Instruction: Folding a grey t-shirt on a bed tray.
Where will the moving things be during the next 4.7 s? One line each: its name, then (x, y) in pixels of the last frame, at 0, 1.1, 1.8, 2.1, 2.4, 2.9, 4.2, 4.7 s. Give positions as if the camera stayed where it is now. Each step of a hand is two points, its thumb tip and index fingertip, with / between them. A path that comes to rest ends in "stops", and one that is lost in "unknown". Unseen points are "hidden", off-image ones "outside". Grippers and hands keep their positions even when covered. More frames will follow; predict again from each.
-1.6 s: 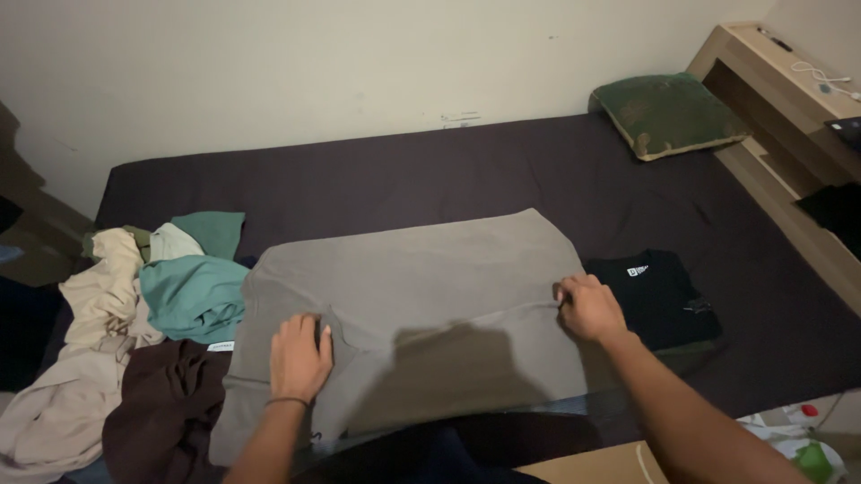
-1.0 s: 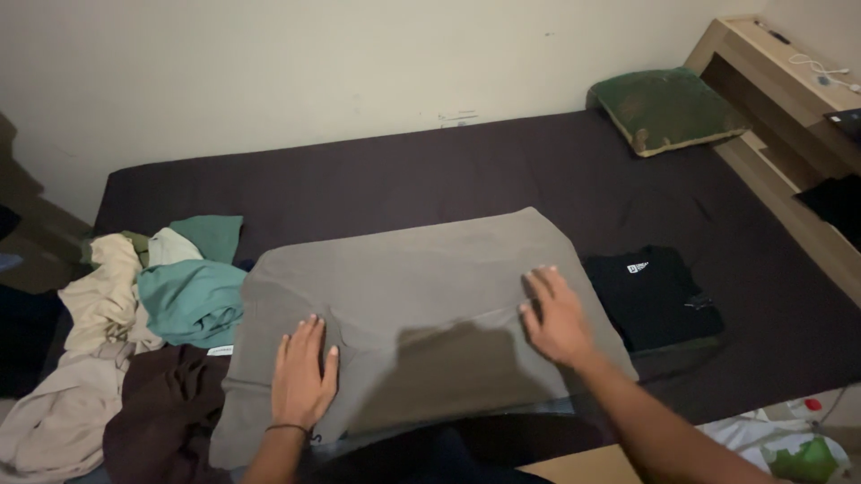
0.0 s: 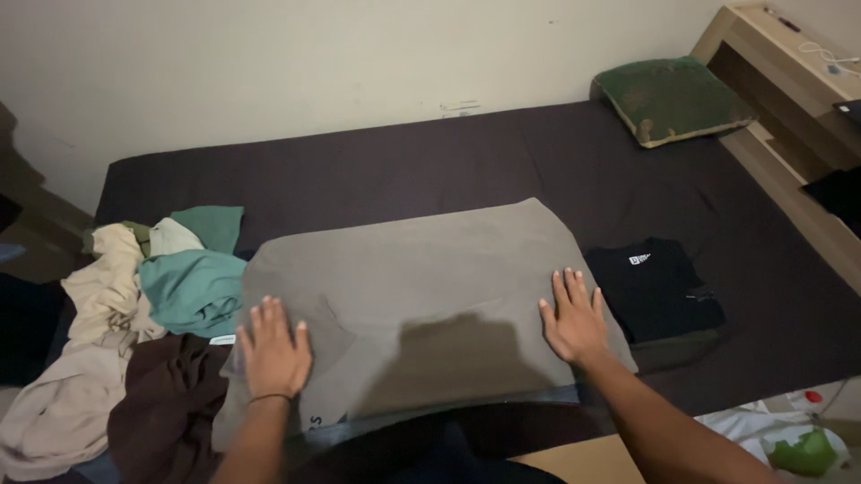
grey t-shirt: (424, 319) (424, 319) (424, 319) (425, 319) (427, 322) (429, 324) (442, 326) (441, 321)
left hand: (301, 325)/(273, 298) (328, 301)/(314, 275) (286, 261)/(256, 252) (279, 257)/(254, 248) (281, 248)/(255, 243) (282, 256)/(270, 258) (304, 245)/(280, 254) (270, 225)/(282, 226)
right hand: (541, 303)/(558, 271) (516, 284)/(529, 252) (516, 249)/(504, 218) (513, 244)/(504, 213) (513, 236)/(506, 209) (515, 238)/(511, 218) (526, 240)/(532, 230) (538, 238)/(547, 233)

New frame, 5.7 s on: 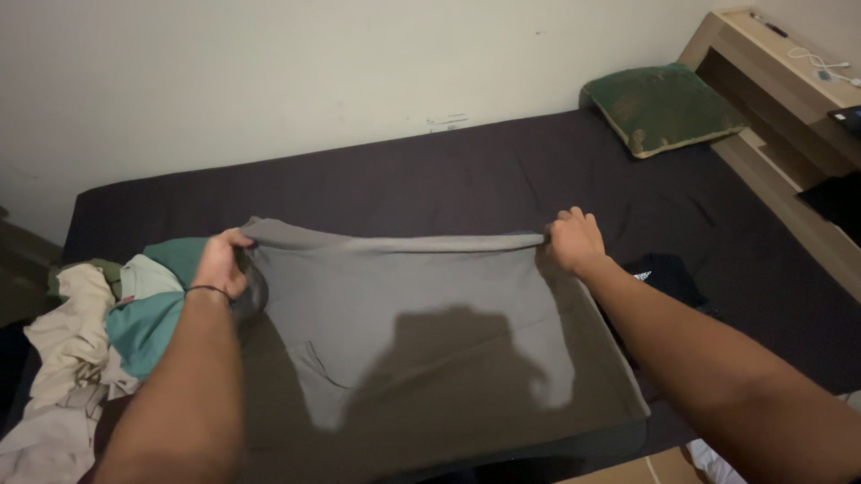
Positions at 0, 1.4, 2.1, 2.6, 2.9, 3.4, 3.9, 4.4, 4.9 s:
grey t-shirt: (424, 339) (442, 344) (426, 363) (431, 356) (433, 352) (442, 358) (431, 362) stops
left hand: (247, 237)/(251, 234) (308, 252)/(279, 254) (216, 301)/(221, 284) (253, 364)/(232, 371) (270, 345)/(249, 359) (277, 318)/(246, 332) (226, 314)/(217, 335) (226, 321)/(198, 322) (349, 385)/(319, 384)
right hand: (552, 245)/(551, 236) (557, 257)/(551, 247) (582, 279)/(576, 260) (592, 300)/(605, 286) (588, 280)/(594, 278) (574, 270)/(598, 284) (583, 259)/(595, 260) (571, 264)/(593, 246) (532, 296)/(550, 267)

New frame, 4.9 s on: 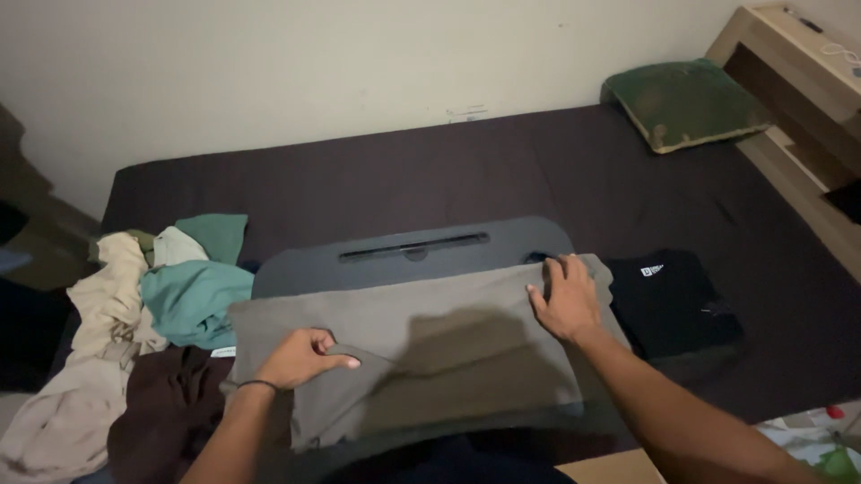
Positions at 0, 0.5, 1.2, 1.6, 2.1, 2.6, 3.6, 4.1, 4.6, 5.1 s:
left hand: (351, 360)/(324, 358) (362, 385)/(356, 361) (373, 360)/(363, 345) (338, 419)/(331, 371) (304, 392)/(309, 380) (300, 368)/(305, 352) (317, 344)/(289, 314) (252, 311)/(220, 297) (237, 304)/(229, 318) (239, 311)/(230, 326)
right hand: (532, 286)/(551, 259) (531, 309)/(545, 282) (404, 366)/(402, 323) (393, 376)/(390, 371) (377, 384)/(383, 360) (367, 365)/(370, 343) (504, 305)/(524, 274) (579, 270)/(599, 262) (588, 255)/(596, 256) (575, 250)/(579, 249)

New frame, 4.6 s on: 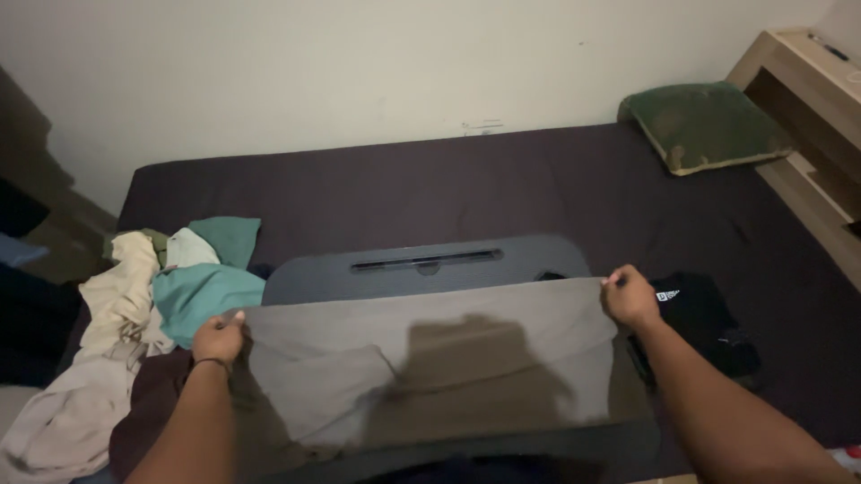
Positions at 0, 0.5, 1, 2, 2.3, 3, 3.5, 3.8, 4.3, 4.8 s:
grey t-shirt: (430, 364) (429, 360) (430, 357) (425, 362) (421, 362) (428, 362) (430, 355) (434, 354) (444, 350) (442, 357)
left hand: (244, 314)/(234, 328) (245, 321)/(235, 336) (237, 316)/(207, 315) (329, 367)/(301, 336) (273, 364)/(224, 361) (230, 361)/(216, 368) (262, 349)/(233, 352) (264, 346)/(247, 350) (267, 328)/(259, 332) (265, 330)/(254, 342)
right hand: (604, 281)/(612, 282) (591, 276)/(595, 275) (599, 260)/(625, 251) (563, 336)/(588, 304) (586, 330)/(626, 317) (617, 326)/(618, 326) (625, 324)/(619, 321) (625, 322)/(618, 325) (626, 320)/(629, 314) (624, 322)/(632, 318)

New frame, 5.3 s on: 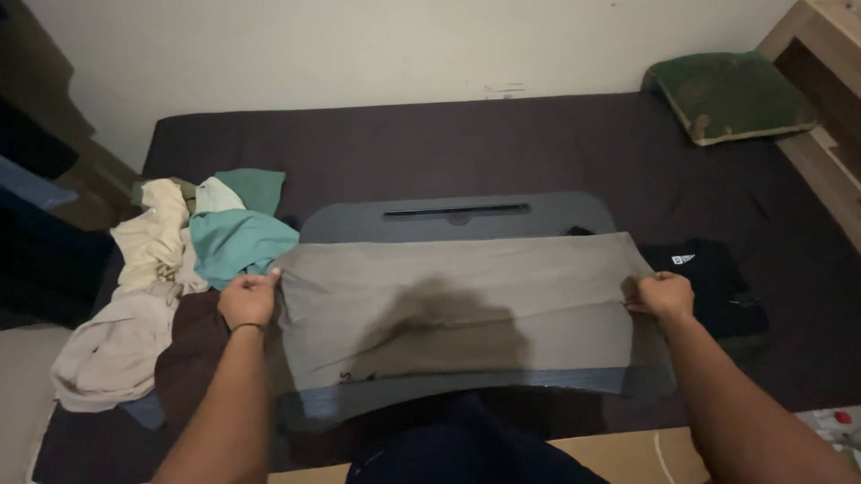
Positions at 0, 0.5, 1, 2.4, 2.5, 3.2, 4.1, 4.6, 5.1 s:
grey t-shirt: (461, 307) (456, 309) (453, 310) (445, 317) (447, 315) (426, 316) (402, 321) (405, 319) (427, 314)
left hand: (272, 272)/(261, 284) (294, 286)/(275, 292) (255, 249)/(244, 259) (392, 297)/(368, 263) (395, 296)/(372, 264) (449, 254)/(458, 258) (442, 275)/(424, 265) (451, 295)/(425, 269) (486, 330)/(475, 285)
right hand: (643, 284)/(659, 277) (636, 283)/(651, 279) (635, 275)/(632, 280) (601, 278)/(643, 268) (601, 279)/(635, 278) (582, 254)/(580, 233) (505, 302)/(528, 296) (516, 290)/(531, 292) (544, 278)/(554, 277)

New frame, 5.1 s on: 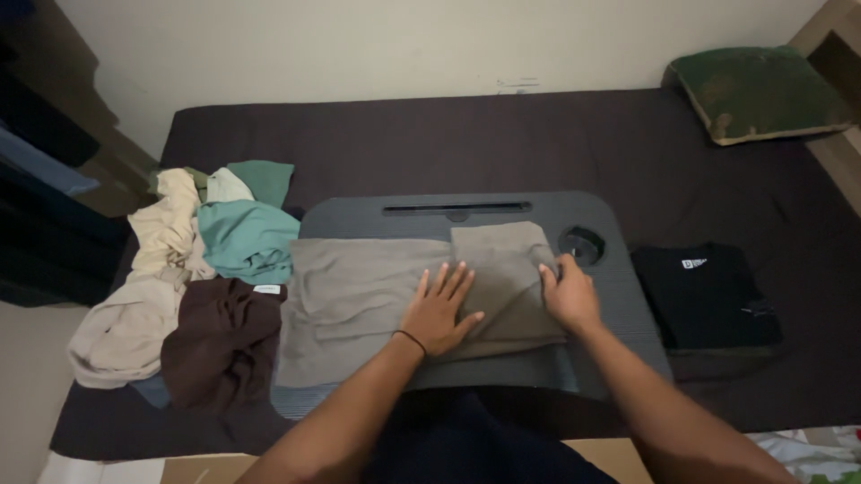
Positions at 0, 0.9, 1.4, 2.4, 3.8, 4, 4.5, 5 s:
grey t-shirt: (424, 300) (403, 293) (391, 292) (383, 297) (384, 300) (384, 302) (403, 300) (413, 301)
left hand: (480, 316)/(472, 273) (424, 219)/(433, 233) (349, 256)/(348, 252) (347, 249)/(335, 229) (386, 342)/(389, 297) (385, 257)/(385, 233) (398, 231)/(396, 233) (411, 226)/(401, 231)
right hand: (541, 268)/(553, 268) (430, 262)/(435, 236) (409, 303)/(416, 263) (417, 298)/(447, 273) (424, 282)/(431, 250) (430, 274)/(451, 251) (450, 287)/(464, 292) (447, 283)/(455, 282)

